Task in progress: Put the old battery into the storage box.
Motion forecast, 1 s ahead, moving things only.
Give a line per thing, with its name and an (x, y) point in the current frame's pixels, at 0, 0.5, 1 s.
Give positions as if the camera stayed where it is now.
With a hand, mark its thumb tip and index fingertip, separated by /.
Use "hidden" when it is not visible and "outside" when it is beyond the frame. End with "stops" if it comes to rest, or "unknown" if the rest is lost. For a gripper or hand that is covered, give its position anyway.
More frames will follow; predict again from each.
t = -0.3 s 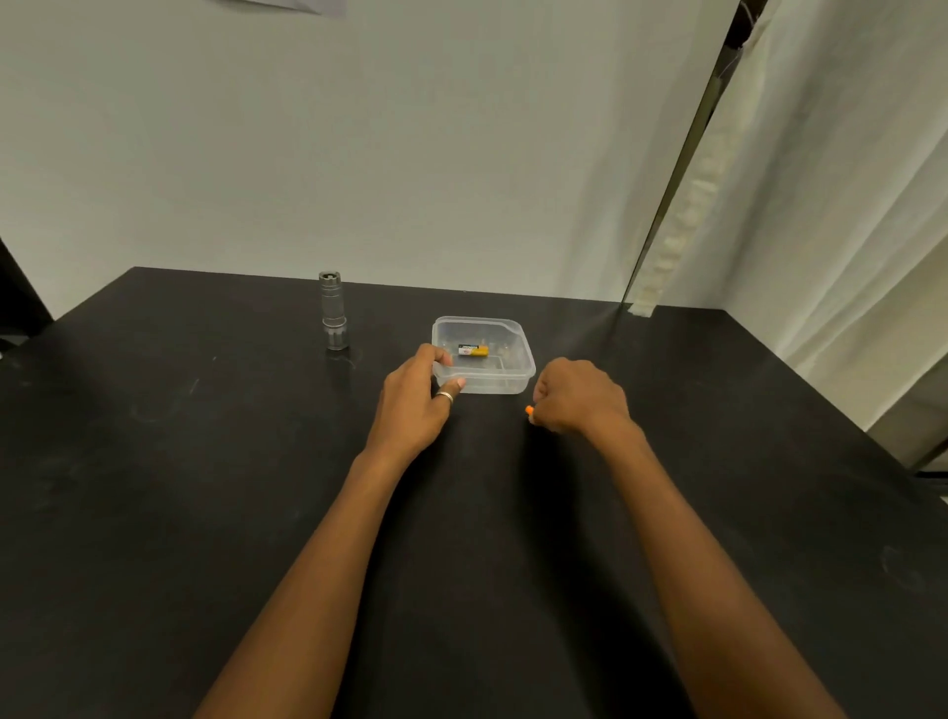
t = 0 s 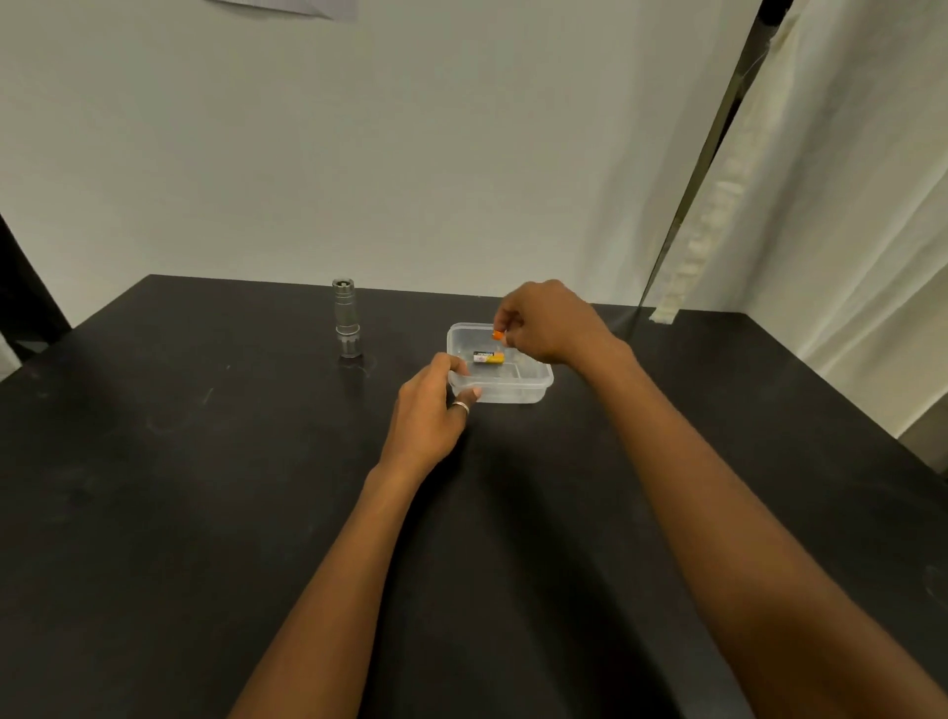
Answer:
orange and black battery: (501, 336) (485, 367) hidden
right hand: (510, 333)/(498, 334) (496, 351)/(483, 350) (475, 399)/(474, 386)

